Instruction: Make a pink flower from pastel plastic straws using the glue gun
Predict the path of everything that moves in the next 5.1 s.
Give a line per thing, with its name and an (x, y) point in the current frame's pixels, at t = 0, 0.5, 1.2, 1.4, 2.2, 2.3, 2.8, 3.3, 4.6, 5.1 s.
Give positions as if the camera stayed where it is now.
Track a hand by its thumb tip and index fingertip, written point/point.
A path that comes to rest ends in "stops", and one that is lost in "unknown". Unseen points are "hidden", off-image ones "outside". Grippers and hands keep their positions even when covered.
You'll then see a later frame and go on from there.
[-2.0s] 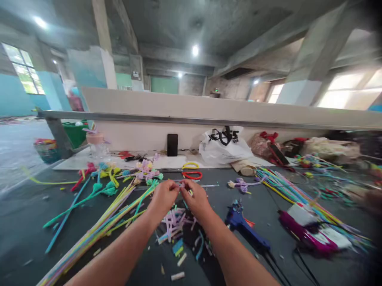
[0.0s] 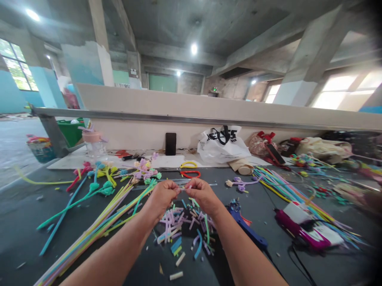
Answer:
pink straw flower stem: (173, 208) (172, 216) (172, 220) (178, 210) (188, 207) (192, 206) (198, 211) (191, 214) stops
left hand: (183, 190)/(178, 193) (189, 189)/(182, 195) (187, 190)/(181, 198) (185, 190)/(179, 195) (191, 195)/(190, 196) (186, 194)/(186, 201) (183, 198)/(181, 196) (176, 193)/(178, 191) (171, 187)/(176, 183) (178, 190)/(174, 190)
right hand: (185, 191)/(189, 190) (188, 189)/(186, 180) (184, 190)/(183, 194) (186, 191)/(183, 192) (184, 184)/(183, 187) (184, 185)/(183, 187) (178, 188)/(182, 189) (178, 191)/(182, 198) (180, 191)/(179, 195) (178, 192)/(179, 197)

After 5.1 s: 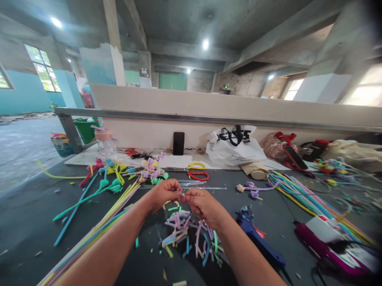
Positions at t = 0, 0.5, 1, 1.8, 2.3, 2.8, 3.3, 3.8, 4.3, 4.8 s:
pink straw flower stem: (199, 223) (200, 222) (200, 222) (194, 223) (193, 204) (201, 198) (199, 199) (193, 198) (199, 204) (195, 207)
left hand: (185, 193)/(180, 193) (180, 185)/(183, 191) (183, 190)/(180, 193) (179, 200)/(179, 198) (185, 187)/(186, 187) (196, 204)/(195, 211) (192, 203)/(191, 210) (191, 202)/(187, 213) (192, 208)/(189, 219) (191, 216)/(188, 226)
right hand: (184, 195)/(185, 201) (187, 197)/(187, 199) (188, 196)/(188, 199) (183, 200)/(183, 202) (191, 186)/(190, 189) (210, 178)/(209, 181) (213, 177)/(209, 177) (206, 180)/(203, 176) (201, 183)/(194, 182) (206, 179)/(205, 189)

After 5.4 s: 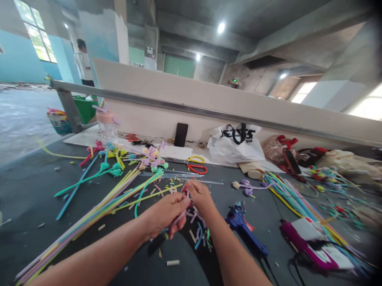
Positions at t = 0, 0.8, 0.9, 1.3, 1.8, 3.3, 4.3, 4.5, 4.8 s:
pink straw flower stem: (183, 210) (200, 201) (198, 200) (174, 209) (173, 206) (155, 211) (163, 211) (165, 206) (166, 202)
blue hot glue gun: (242, 227) (242, 227) (242, 227) (242, 227) (242, 227) (242, 227) (237, 223) (236, 222) (244, 214)
left hand: (192, 200)/(188, 210) (190, 218)/(190, 227) (189, 214)/(187, 224) (186, 193)/(185, 191) (183, 190)/(181, 200) (176, 187)/(172, 189) (180, 190)/(179, 194) (178, 188)/(179, 190) (177, 186)/(178, 189)
right hand: (186, 183)/(184, 193) (213, 173)/(211, 183) (210, 173)/(209, 183) (183, 183)/(175, 186) (183, 183)/(175, 186) (192, 219)/(190, 218) (213, 221)/(208, 198) (245, 237)/(242, 213) (256, 232)/(249, 210)

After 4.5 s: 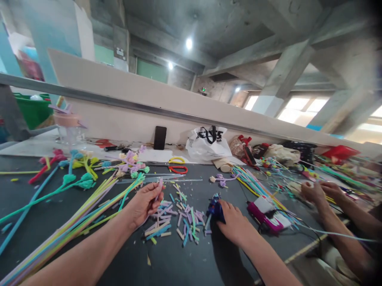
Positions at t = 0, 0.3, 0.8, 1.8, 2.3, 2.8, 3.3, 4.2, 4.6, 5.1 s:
pink straw flower stem: (150, 208) (151, 205) (153, 195) (156, 195) (156, 196) (155, 197) (156, 197) (155, 199) (155, 200) (153, 202)
blue hot glue gun: (215, 210) (221, 201) (193, 182) (180, 192) (179, 192) (182, 190) (180, 191) (179, 191) (186, 188) (210, 198)
left hand: (163, 187)/(163, 190) (162, 186)/(162, 189) (160, 180)/(159, 187) (162, 180)/(160, 187) (162, 182)/(162, 188) (161, 183)/(161, 189) (161, 184)/(161, 190) stops
right hand: (223, 221)/(219, 201) (231, 214)/(224, 197) (182, 185)/(179, 190) (174, 200)/(175, 205) (175, 200)/(176, 205) (175, 198)/(178, 203) (174, 200)/(177, 205) (174, 201)/(175, 202) (176, 194)/(177, 201) (209, 208)/(210, 196)

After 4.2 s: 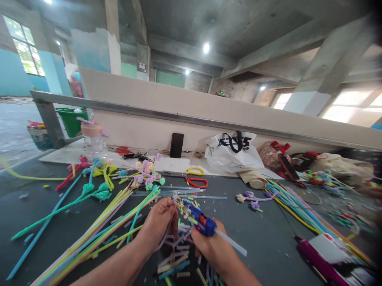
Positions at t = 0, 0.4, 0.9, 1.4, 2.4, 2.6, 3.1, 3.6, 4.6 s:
pink straw flower stem: (169, 224) (169, 226) (167, 229) (166, 230) (179, 239) (180, 238) (183, 232) (185, 233) (183, 230)
blue hot glue gun: (199, 219) (208, 220) (239, 234) (244, 251) stops
left hand: (178, 207)/(176, 214) (177, 206)/(177, 216) (177, 209)/(174, 216) (177, 210)/(174, 216) (186, 221)/(184, 228) (186, 223)/(185, 232) (184, 229)/(185, 239) (188, 230)/(187, 240) (185, 227)/(187, 235)
right hand: (193, 230)/(194, 232) (195, 222)/(197, 233) (239, 243)/(239, 225) (238, 214)/(234, 208) (201, 220)/(198, 219) (200, 223)/(198, 226) (202, 225)/(198, 220) (203, 225)/(198, 217) (199, 221)/(197, 222)

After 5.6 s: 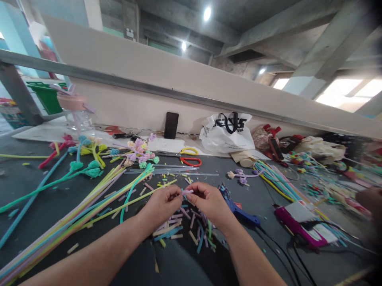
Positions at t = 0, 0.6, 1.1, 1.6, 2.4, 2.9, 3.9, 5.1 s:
pink straw flower stem: (178, 200) (180, 202) (180, 203) (180, 203) (174, 220) (168, 217) (159, 221) (157, 220)
blue hot glue gun: (238, 211) (238, 211) (238, 211) (238, 211) (238, 211) (238, 211) (224, 197) (201, 207)
left hand: (182, 197)/(182, 205) (184, 198)/(182, 209) (185, 196)/(183, 205) (188, 198)/(187, 204) (190, 207)/(184, 212) (184, 202)/(180, 203) (180, 190)/(172, 190) (179, 192)/(174, 192)
right hand: (187, 195)/(185, 193) (189, 193)/(188, 196) (190, 192)/(188, 195) (189, 192)/(189, 196) (189, 199)/(190, 201) (220, 175)/(217, 165) (221, 205)/(219, 194) (196, 213)/(200, 218)

